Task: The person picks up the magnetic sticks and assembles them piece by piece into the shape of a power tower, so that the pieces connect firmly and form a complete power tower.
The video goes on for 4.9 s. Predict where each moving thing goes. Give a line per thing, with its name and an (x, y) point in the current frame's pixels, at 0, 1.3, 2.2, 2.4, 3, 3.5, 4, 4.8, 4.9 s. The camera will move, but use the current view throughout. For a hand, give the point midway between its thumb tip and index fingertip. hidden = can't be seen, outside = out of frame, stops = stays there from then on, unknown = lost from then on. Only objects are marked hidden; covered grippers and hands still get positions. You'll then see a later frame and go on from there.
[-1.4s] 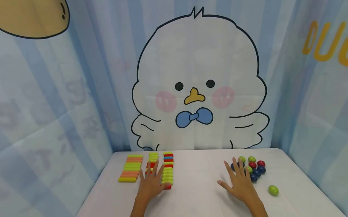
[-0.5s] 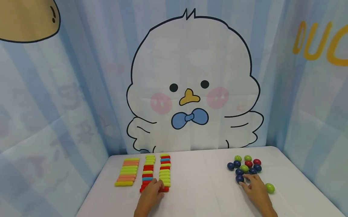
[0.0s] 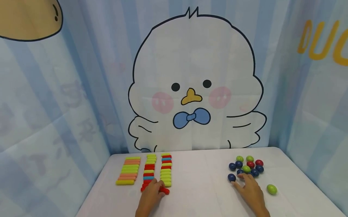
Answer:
short red magnetic stick: (164, 190) (190, 190) (192, 193) (192, 192) (204, 196) (204, 196) (203, 195) (196, 191) (196, 190)
dark blue magnetic ball: (232, 178) (202, 186) (199, 188) (201, 186) (203, 183) (198, 185) (195, 186) (187, 194) (186, 194)
short lime magnetic stick: (167, 185) (167, 185) (167, 185) (168, 186) (168, 188) (186, 190) (190, 192) (191, 208) (190, 208)
left hand: (166, 191) (194, 189) (190, 189) (177, 185) (170, 189) (186, 191) (191, 194) (193, 191) (192, 191)
right hand: (235, 179) (201, 184) (199, 186) (200, 184) (202, 179) (198, 180) (195, 180) (198, 181) (205, 176)

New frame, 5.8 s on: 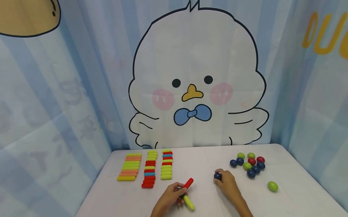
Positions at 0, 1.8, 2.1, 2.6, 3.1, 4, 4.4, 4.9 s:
short red magnetic stick: (188, 184) (182, 185) (181, 186) (178, 184) (177, 183) (182, 183) (183, 186) (183, 189)
dark blue magnetic ball: hidden (183, 198) (184, 199) (183, 195) (184, 193) (185, 196) (188, 198) (191, 198)
short lime magnetic stick: (189, 203) (193, 198) (195, 197) (194, 191) (192, 186) stops
dark blue magnetic ball: (218, 176) (182, 175) (179, 176) (175, 175) (172, 176) (179, 173) (180, 177) (177, 181)
green magnetic ball: (273, 187) hidden (272, 185) (239, 182) (202, 182) (199, 179) (200, 179) (196, 177)
left hand: (187, 187) (182, 182) (182, 181) (180, 179) (177, 178) (182, 178) stops
right hand: (215, 175) (271, 179) (274, 187) (237, 180) (202, 180) (200, 175) (201, 175) (196, 183)

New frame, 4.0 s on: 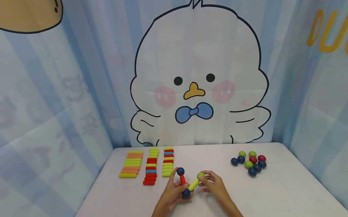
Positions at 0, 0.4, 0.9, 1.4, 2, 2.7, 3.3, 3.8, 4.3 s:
short red magnetic stick: (183, 181) (184, 184) (185, 187) (192, 191) (197, 195) (199, 199) stops
dark blue magnetic ball: (186, 193) (189, 196) (192, 196) (201, 196) (208, 197) (209, 200) stops
short lime magnetic stick: (194, 185) (195, 186) (195, 184) (198, 183) (200, 184) (199, 185) (203, 192) stops
dark blue magnetic ball: (181, 171) (181, 175) (178, 179) (183, 185) (187, 194) (188, 198) stops
short lime magnetic stick: (167, 175) (167, 175) (167, 175) (167, 175) (169, 175) (184, 185) (191, 188) (194, 190) (194, 190)
left hand: (183, 176) (183, 177) (183, 177) (184, 178) (170, 176) (185, 187) (191, 187) stops
right hand: (201, 173) (202, 173) (197, 181) (199, 180) (200, 184) (198, 184) (197, 180) (198, 179) (201, 182)

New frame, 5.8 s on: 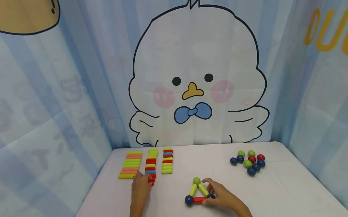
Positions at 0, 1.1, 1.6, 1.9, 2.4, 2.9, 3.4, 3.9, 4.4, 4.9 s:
short red magnetic stick: (200, 200) (198, 198) (199, 197) (199, 197) (198, 195) (199, 192) stops
dark blue magnetic ball: (211, 198) (209, 195) (209, 194) (209, 194) (209, 193) stops
short lime magnetic stick: (203, 190) (201, 187) (200, 187) (200, 187) (201, 185) (202, 182) stops
dark blue magnetic ball: (189, 200) (188, 200) (188, 199) (188, 198) (188, 197) (189, 192) stops
short lime magnetic stick: (193, 190) (191, 189) (191, 188) (191, 188) (191, 187) (193, 182) stops
short red magnetic stick: (151, 183) (187, 171) (193, 172) (193, 171) (194, 172) (195, 169) stops
short lime magnetic stick: (167, 172) (167, 172) (167, 172) (167, 172) (169, 173) (170, 174) (177, 181) (189, 184) stops
left hand: (154, 182) (189, 173) (196, 172) (196, 172) (179, 170) (171, 174) (180, 182) (191, 182) (191, 184) (156, 177)

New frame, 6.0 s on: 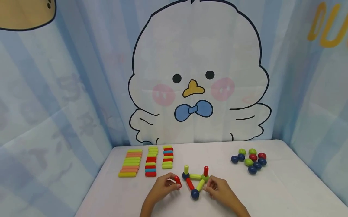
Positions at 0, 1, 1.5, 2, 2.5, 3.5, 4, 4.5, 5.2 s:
dark blue magnetic ball: (195, 194) (192, 197) (192, 199) (187, 192) (185, 191) (186, 192) stops
short lime magnetic stick: (200, 185) (200, 190) (200, 190) (196, 190) (196, 189) (196, 191) stops
dark blue magnetic ball: (186, 176) (189, 176) (189, 176) (193, 173) (193, 172) (193, 174) stops
green magnetic ball: (205, 178) (208, 184) (208, 185) (207, 189) stops
short lime magnetic stick: (195, 177) (199, 180) (199, 180) stops
short red magnetic stick: (206, 171) (209, 177) (209, 179) (208, 182) stops
short lime magnetic stick: (186, 169) (189, 170) (190, 170) (194, 167) (193, 167) (194, 169) stops
short red magnetic stick: (178, 181) (192, 188) (191, 190) (186, 185) (185, 185) (185, 186) stops
dark blue magnetic ball: (252, 169) (252, 169) (252, 169) (252, 169) (251, 169) (228, 164) (202, 161) (194, 162) (193, 163)
left hand: (181, 181) (195, 189) (195, 194) (189, 187) (189, 187) (189, 187) (189, 187) (189, 188) (190, 190)
right hand: (204, 185) (206, 182) (206, 184) (215, 181) (252, 169) (226, 162) (202, 160) (194, 161) (229, 160)

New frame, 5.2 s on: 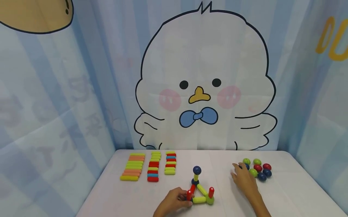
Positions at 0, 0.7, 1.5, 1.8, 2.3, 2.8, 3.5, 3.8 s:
short red magnetic stick: (192, 189) (191, 191) (191, 193) (192, 196) (195, 203) (198, 203) (199, 204) (201, 206)
dark blue magnetic ball: (190, 202) (194, 207) (194, 208) (198, 210) (203, 214) (208, 210) (210, 211) (212, 213)
short lime magnetic stick: (199, 200) (202, 198) (203, 199) (204, 199) (207, 198) stops
dark blue magnetic ball: (195, 182) (190, 183) (190, 185) (189, 188) (189, 196) (189, 197) (189, 198) (189, 200)
green magnetic ball: (210, 200) (210, 194) (210, 193) (209, 192) (209, 192) (206, 188) stops
short red magnetic stick: (211, 192) (211, 186) (211, 186) (210, 185) (210, 186) (207, 181) stops
short lime magnetic stick: (196, 177) (191, 178) (191, 180) (189, 182) (190, 187) (189, 188) (190, 190) (190, 193)
short red magnetic stick: (189, 195) (194, 199) (196, 199) (199, 202) (204, 206) (210, 203) (211, 203) (213, 204)
dark blue magnetic ball: (197, 170) (192, 171) (192, 172) (191, 174) (191, 179) (190, 179) (191, 181) (190, 183)
dark blue magnetic ball: (235, 172) (232, 177) (213, 178) (212, 176) (211, 176) (207, 172) stops
right hand: (233, 168) (228, 175) (213, 177) (212, 174) (212, 176) (245, 166) (257, 178) (254, 175)

